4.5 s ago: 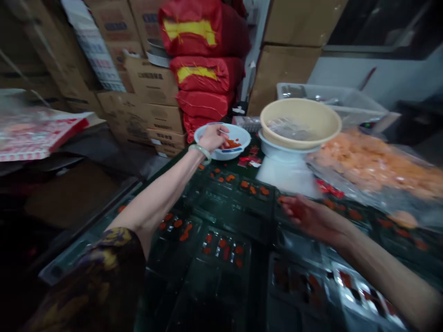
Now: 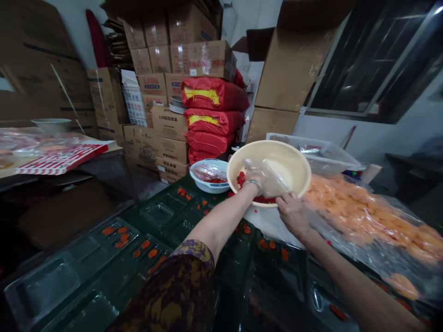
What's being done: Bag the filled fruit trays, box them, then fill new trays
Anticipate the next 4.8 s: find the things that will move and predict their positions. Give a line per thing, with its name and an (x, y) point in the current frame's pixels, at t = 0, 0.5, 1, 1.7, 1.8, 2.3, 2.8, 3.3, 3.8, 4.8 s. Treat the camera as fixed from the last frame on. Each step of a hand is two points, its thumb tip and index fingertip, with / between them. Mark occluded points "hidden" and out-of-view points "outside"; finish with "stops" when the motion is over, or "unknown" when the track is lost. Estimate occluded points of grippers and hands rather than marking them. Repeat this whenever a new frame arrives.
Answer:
cream plastic basin: (269, 172) (268, 175) (268, 176) (281, 162) (282, 157) (280, 170) stops
handful of red dried fruit: (244, 183) (244, 183) (244, 183) (264, 155) (261, 150) (228, 193) (102, 231) outside outside outside
right hand: (277, 202)/(277, 206) (280, 205)/(279, 209) (281, 207)/(279, 210) (282, 189)/(282, 189) (282, 185)/(282, 184) unknown

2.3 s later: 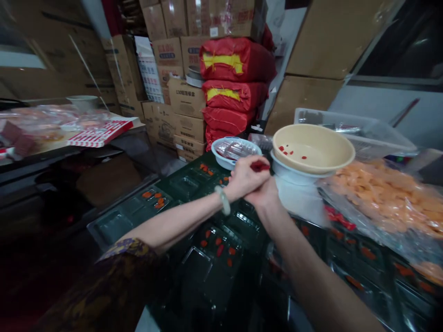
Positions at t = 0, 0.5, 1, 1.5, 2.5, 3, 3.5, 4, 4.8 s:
handful of red dried fruit: (258, 167) (148, 191) (81, 234) (63, 259) (82, 283) (99, 276) (104, 275) (105, 292) (130, 302)
left hand: (265, 170)/(268, 166) (160, 179)/(162, 185) (94, 224)/(98, 224) (81, 247)/(85, 249) (100, 269)/(105, 271) (115, 267)/(118, 271) (119, 263)/(122, 266) (123, 278)/(125, 279) (148, 288)/(150, 288)

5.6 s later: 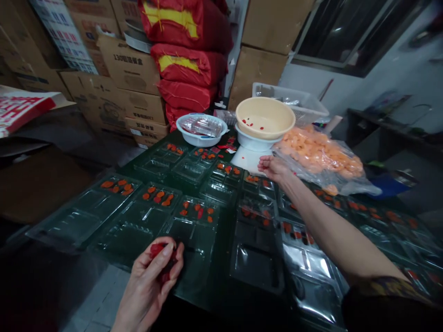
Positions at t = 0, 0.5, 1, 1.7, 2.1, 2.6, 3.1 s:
handful of red dried fruit: (161, 254) (186, 244) (232, 258) (224, 246) (245, 240) (272, 233) (248, 226)
left hand: (175, 244)/(173, 244) (205, 235)/(200, 237) (248, 247)/(247, 247) (241, 241)/(233, 243) (280, 285)/(287, 288) (297, 230)/(283, 237) (268, 222)/(257, 229)
right hand: (261, 165)/(261, 159) (267, 175)/(265, 173) (238, 240)/(236, 247) (260, 215)/(267, 201) (271, 246)/(265, 272) (306, 186)/(307, 193) (304, 169)/(304, 174)

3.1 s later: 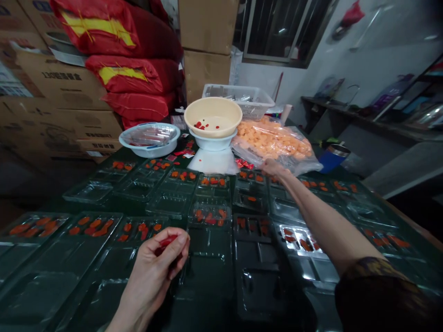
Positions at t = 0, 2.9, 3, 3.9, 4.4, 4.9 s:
handful of red dried fruit: (169, 243) hidden (152, 268) hidden hidden (306, 251)
right hand: (256, 161)/(257, 166) (177, 128)/(174, 129) (200, 156)/(199, 152) (322, 172)/(321, 176) (359, 181)/(359, 184) (358, 194)/(339, 202)

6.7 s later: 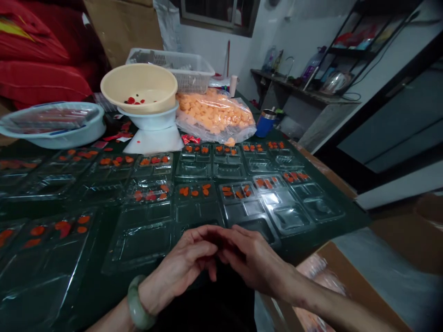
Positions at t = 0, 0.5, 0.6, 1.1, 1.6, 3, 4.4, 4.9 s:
handful of red dried fruit: (215, 243) (197, 241) (194, 239) (192, 243) (185, 259) (138, 251) (125, 259) (139, 242)
left hand: (221, 247)/(227, 235) (208, 234)/(211, 225) (205, 234)/(208, 224) (204, 232)/(204, 224) (195, 230)/(200, 245) (138, 237)/(152, 227) (125, 236)/(138, 239) (144, 222)/(151, 221)
right hand: (226, 254)/(209, 242) (267, 184)/(272, 187) (268, 186)/(270, 189) (270, 187)/(272, 188) (216, 224)/(212, 225) (232, 184)/(237, 182) unknown

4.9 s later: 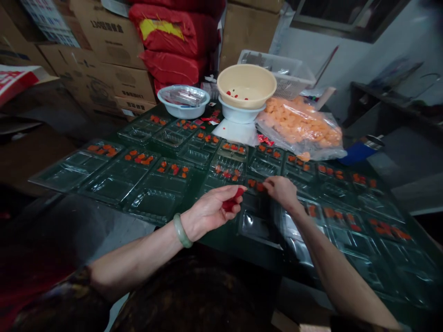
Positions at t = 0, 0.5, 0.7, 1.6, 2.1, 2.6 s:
handful of red dried fruit: (232, 200) (237, 182) (228, 182) (189, 180) (200, 172) hidden
left hand: (239, 188)/(244, 190) (250, 172)/(246, 172) (258, 172)/(255, 173) (195, 174)/(198, 169) (206, 164)/(210, 161) (210, 154)/(212, 156)
right hand: (267, 182)/(267, 183) (262, 186)/(263, 187) (264, 184)/(264, 185) (240, 175)/(240, 174) (241, 168)/(241, 165) (204, 157)/(197, 147)

